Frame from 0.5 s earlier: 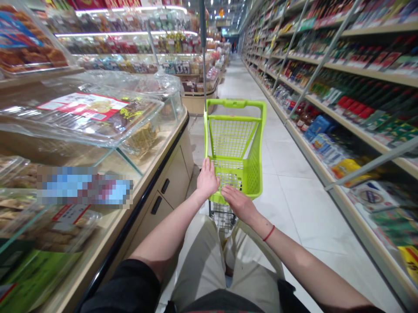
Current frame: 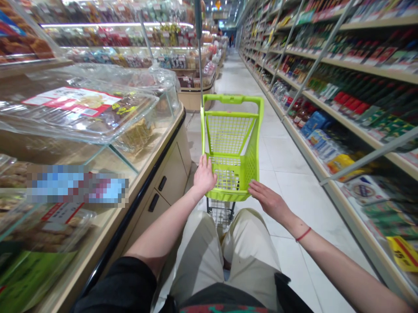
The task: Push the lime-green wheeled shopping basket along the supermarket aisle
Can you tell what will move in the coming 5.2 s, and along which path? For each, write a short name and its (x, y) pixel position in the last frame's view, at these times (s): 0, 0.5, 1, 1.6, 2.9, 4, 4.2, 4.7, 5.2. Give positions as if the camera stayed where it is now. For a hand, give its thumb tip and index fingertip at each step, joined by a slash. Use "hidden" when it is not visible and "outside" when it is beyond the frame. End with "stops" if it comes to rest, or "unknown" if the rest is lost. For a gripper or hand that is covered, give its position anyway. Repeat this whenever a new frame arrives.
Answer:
right hand: (257, 196)/(246, 190) (255, 167)/(249, 164) (256, 198)/(248, 192) (254, 167)/(249, 165) (257, 199)/(243, 195) (256, 198)/(242, 191) (245, 198)/(232, 192) (228, 196)/(218, 191) (257, 196)/(245, 190)

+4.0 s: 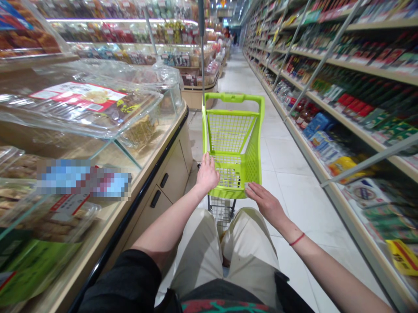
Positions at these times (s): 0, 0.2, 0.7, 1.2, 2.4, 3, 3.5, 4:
right hand: (257, 197)/(244, 190) (246, 197)/(234, 190) (229, 194)/(220, 188) (258, 195)/(247, 188) (243, 195)/(231, 188) (245, 196)/(235, 190) (243, 195)/(232, 189) (247, 195)/(237, 190)

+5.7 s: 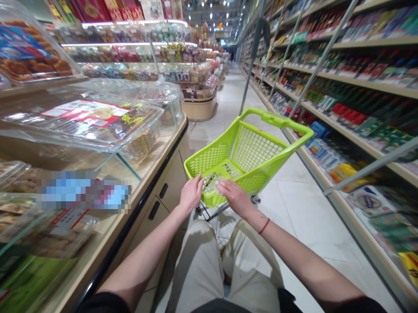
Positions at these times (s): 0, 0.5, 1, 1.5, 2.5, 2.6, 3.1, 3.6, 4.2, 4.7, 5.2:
lime-green wheeled shopping basket: (240, 162) (243, 167) (241, 168) (238, 168) (236, 168) stops
left hand: (202, 181)/(203, 174) (206, 176)/(202, 169) (225, 187)/(220, 172) (223, 192)/(220, 177) (233, 194)/(231, 178) (232, 193)/(231, 178) (229, 192)/(229, 178) (230, 194)/(231, 176) stops
right hand: (222, 193)/(215, 186) (254, 177)/(249, 171) (240, 180)/(233, 174) (268, 176)/(262, 168) (319, 162)/(315, 154) (318, 162)/(314, 154) (291, 171)/(286, 165) (317, 162)/(311, 160) (289, 169)/(283, 166) (284, 168)/(280, 164) (291, 169)/(285, 165)

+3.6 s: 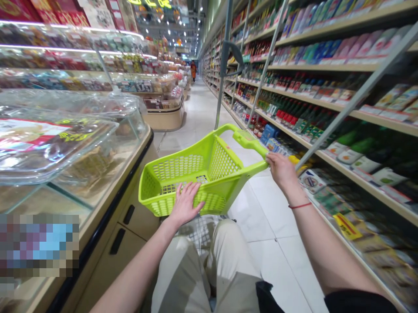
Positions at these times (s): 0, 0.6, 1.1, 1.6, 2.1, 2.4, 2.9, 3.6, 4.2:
right hand: (266, 159)/(262, 158) (247, 169)/(242, 167) (244, 169)/(240, 166) (248, 169)/(244, 166) (262, 158)/(258, 157) (234, 176)/(228, 172) (259, 163)/(255, 161) (223, 182)/(218, 180) (255, 167)/(251, 164)

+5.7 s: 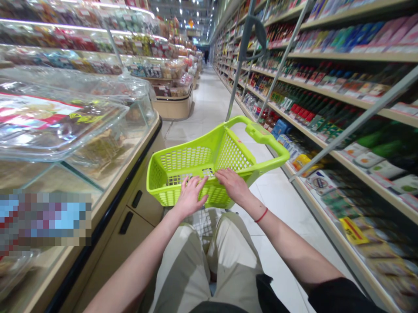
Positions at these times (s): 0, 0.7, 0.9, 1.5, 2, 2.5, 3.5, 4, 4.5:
left hand: (206, 195)/(208, 178) (198, 193)/(197, 177) (197, 193)/(197, 180) stops
right hand: (221, 180)/(213, 175) (248, 172)/(239, 168) (227, 178)/(220, 174) (242, 176)/(233, 170) (218, 181)/(211, 175) (238, 177)/(231, 172) (240, 177)/(231, 171) (230, 182)/(221, 173) (249, 179)/(236, 169)

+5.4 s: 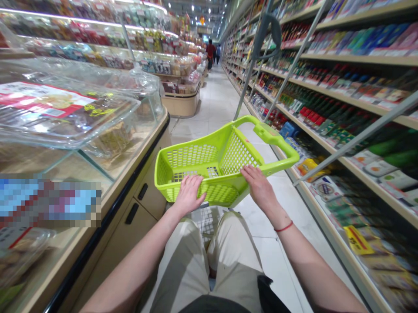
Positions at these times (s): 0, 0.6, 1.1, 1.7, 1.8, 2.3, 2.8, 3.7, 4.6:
right hand: (252, 180)/(239, 170) (239, 185)/(231, 172) (256, 178)/(246, 168) (246, 181)/(238, 170) (240, 183)/(231, 171) (259, 177)/(250, 166) (254, 180)/(245, 168) (256, 179)/(248, 168) (258, 179)/(249, 169)

